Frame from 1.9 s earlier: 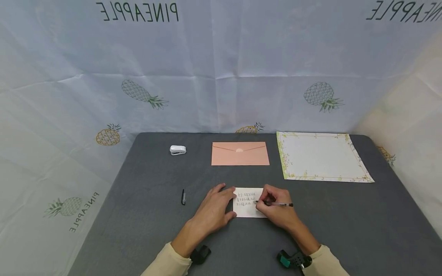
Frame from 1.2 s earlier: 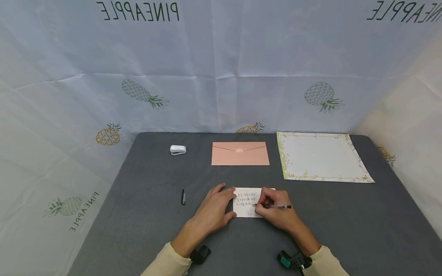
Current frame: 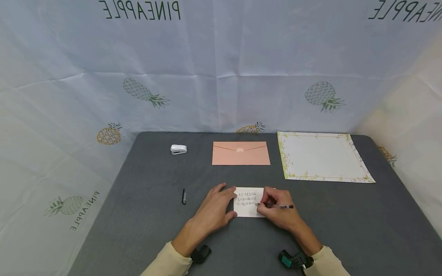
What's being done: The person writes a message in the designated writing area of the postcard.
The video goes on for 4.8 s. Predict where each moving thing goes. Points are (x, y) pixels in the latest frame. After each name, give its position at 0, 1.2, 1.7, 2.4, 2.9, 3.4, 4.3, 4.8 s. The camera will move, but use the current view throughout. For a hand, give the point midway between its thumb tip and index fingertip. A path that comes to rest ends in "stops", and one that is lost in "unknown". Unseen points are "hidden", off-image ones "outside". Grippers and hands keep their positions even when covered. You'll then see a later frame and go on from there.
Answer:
clear pen with black grip: (275, 205) (265, 206) (257, 210) (258, 210) (258, 210) stops
right hand: (264, 207) (252, 207) (245, 212) (245, 213) (246, 213) (246, 213) (248, 212) (250, 213)

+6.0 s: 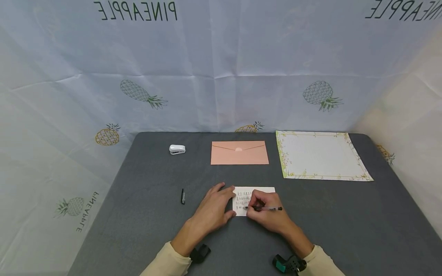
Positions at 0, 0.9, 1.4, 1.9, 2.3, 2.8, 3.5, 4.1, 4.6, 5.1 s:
clear pen with black grip: (264, 209) (266, 206) (279, 201) (292, 201) (309, 205) (307, 207) (290, 211) (290, 211) (290, 213) (285, 219)
black pen cap: (182, 196) (182, 196) (182, 196) (182, 196) (182, 196) (182, 196) (183, 198) (185, 197) (201, 201) (224, 218)
left hand: (236, 207) (235, 207) (235, 207) (231, 202) (190, 197) (162, 198) (180, 202) (182, 204) (199, 208) (223, 226)
right hand: (251, 212) (253, 208) (264, 202) (277, 202) (293, 206) (292, 209) (276, 214) (275, 214) (275, 216) (272, 222)

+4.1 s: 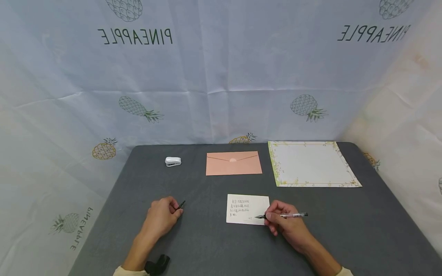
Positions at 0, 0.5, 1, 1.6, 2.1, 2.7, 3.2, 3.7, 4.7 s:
clear pen with black grip: (281, 215) (281, 218) (277, 223) (270, 229) (269, 230) (264, 234) (261, 234) (261, 236) (249, 247)
black pen cap: (180, 206) (196, 209) (219, 224) (234, 229) (236, 230) (240, 234) (238, 235) (238, 237) (235, 219)
left hand: (178, 214) (194, 216) (217, 232) (232, 238) (234, 238) (237, 241) (236, 242) (236, 244) (234, 218)
right hand: (267, 220) (267, 221) (264, 226) (257, 233) (256, 234) (252, 239) (248, 240) (247, 241) (252, 249)

